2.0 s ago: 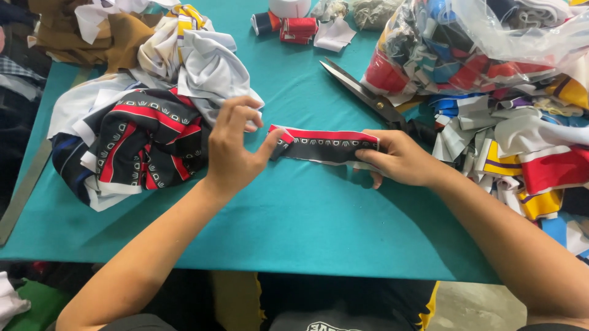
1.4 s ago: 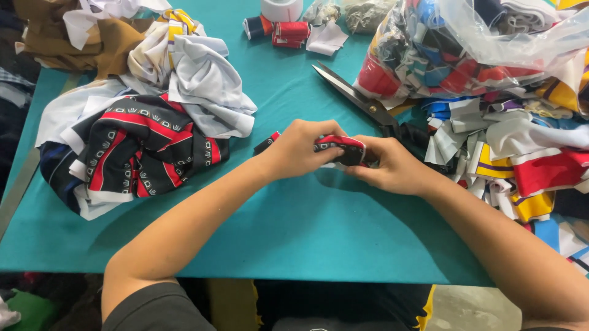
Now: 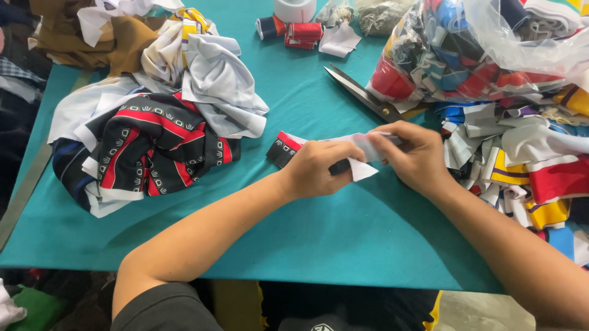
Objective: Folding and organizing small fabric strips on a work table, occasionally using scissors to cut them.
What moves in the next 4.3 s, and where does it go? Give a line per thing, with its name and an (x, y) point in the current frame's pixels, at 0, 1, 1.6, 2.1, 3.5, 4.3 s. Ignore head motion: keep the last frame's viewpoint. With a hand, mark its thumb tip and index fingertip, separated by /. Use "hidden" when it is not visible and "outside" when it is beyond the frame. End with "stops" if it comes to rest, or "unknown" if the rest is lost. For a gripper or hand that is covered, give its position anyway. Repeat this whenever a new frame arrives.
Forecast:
black and red patterned fabric strip: (337, 154) (333, 152) (334, 155) (334, 155) (369, 120) (346, 125)
left hand: (356, 162)/(364, 161) (354, 151)/(352, 146) (353, 144)/(360, 144) (353, 144)/(360, 145) (332, 115)/(331, 120) (276, 134)/(263, 144)
right hand: (371, 135)/(370, 134) (364, 155)/(356, 143) (366, 152)/(369, 128) (360, 154)/(362, 144) (425, 102)/(420, 99) (422, 98)/(417, 101)

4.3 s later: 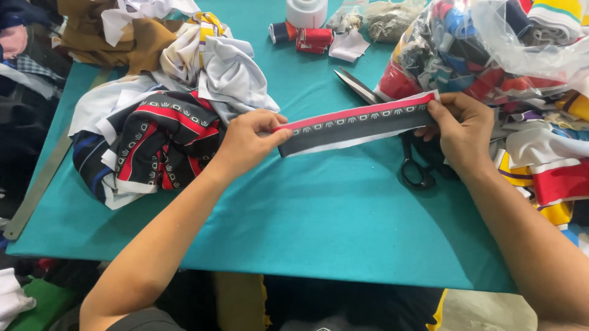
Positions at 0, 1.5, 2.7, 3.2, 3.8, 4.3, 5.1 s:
black and red patterned fabric strip: (357, 125) (351, 136) (322, 147) (327, 151) (331, 152) (331, 143) (327, 162)
left hand: (289, 132)/(277, 141) (304, 145)/(302, 152) (304, 148)/(300, 145) (315, 156)/(319, 163) (302, 140)/(313, 147) (302, 130)/(301, 127) (324, 162)/(326, 162)
right hand: (431, 101)/(426, 104) (403, 109)/(401, 107) (355, 145)/(331, 121) (341, 161)/(337, 117) (353, 150)/(348, 149) (359, 146)/(352, 140) (339, 174)/(327, 190)

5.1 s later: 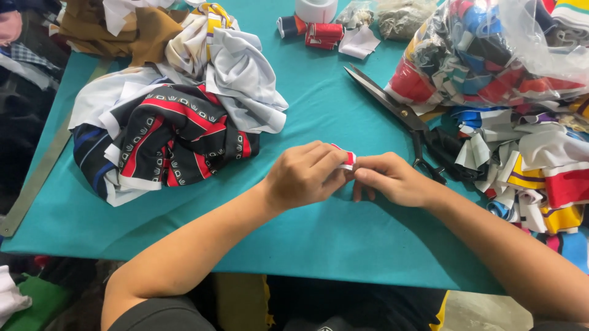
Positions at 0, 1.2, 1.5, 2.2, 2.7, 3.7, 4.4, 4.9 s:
black and red patterned fabric strip: (343, 159) (349, 146) (353, 153) (347, 147) (346, 149) (349, 169) (350, 160) (343, 157)
left hand: (341, 160)/(343, 160) (327, 149)/(327, 148) (326, 151)/(330, 148) (328, 145)/(329, 140) (324, 127)/(321, 124) (347, 164)/(346, 160) (350, 156)/(343, 132) (341, 150)/(338, 148)
right hand: (355, 172)/(342, 188) (374, 145)/(369, 144) (363, 157)/(358, 143) (370, 147)/(364, 145) (357, 160)/(355, 159) (360, 145)/(338, 162) (354, 156)/(347, 155) (345, 167)/(343, 170)

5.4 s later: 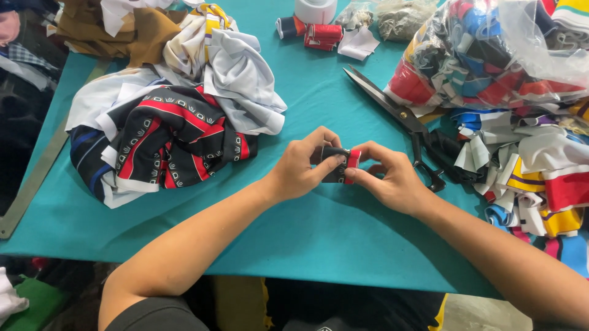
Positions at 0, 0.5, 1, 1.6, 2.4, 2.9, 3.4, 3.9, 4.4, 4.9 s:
black and red patterned fabric strip: (339, 165) (342, 165) (345, 162) (344, 163) (343, 164) (346, 161) (347, 161) (362, 159) (359, 156) (350, 161)
left hand: (339, 157)/(337, 152) (343, 167)/(342, 156) (344, 172)/(348, 156) (340, 163)/(340, 159) (333, 154)/(341, 154) (340, 164)/(341, 152) (340, 168)/(342, 158) (337, 160)/(336, 147) (348, 170)/(348, 144) (343, 167)/(344, 160)
right hand: (343, 173)/(346, 162) (346, 167)/(343, 165) (349, 164)/(345, 162) (350, 167)/(340, 156) (358, 160)/(346, 155) (351, 169)/(343, 148) (346, 171)/(346, 155) (362, 157)/(358, 154) (361, 159)/(356, 150) (358, 168)/(349, 157)

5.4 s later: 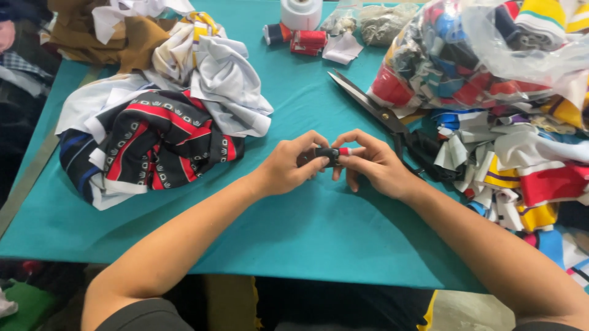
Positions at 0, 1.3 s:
black and red patterned fabric strip: (331, 154) (541, 26)
left hand: (323, 161)/(327, 151) (380, 126)/(361, 130)
right hand: (341, 159)/(332, 147) (552, 45)/(552, 57)

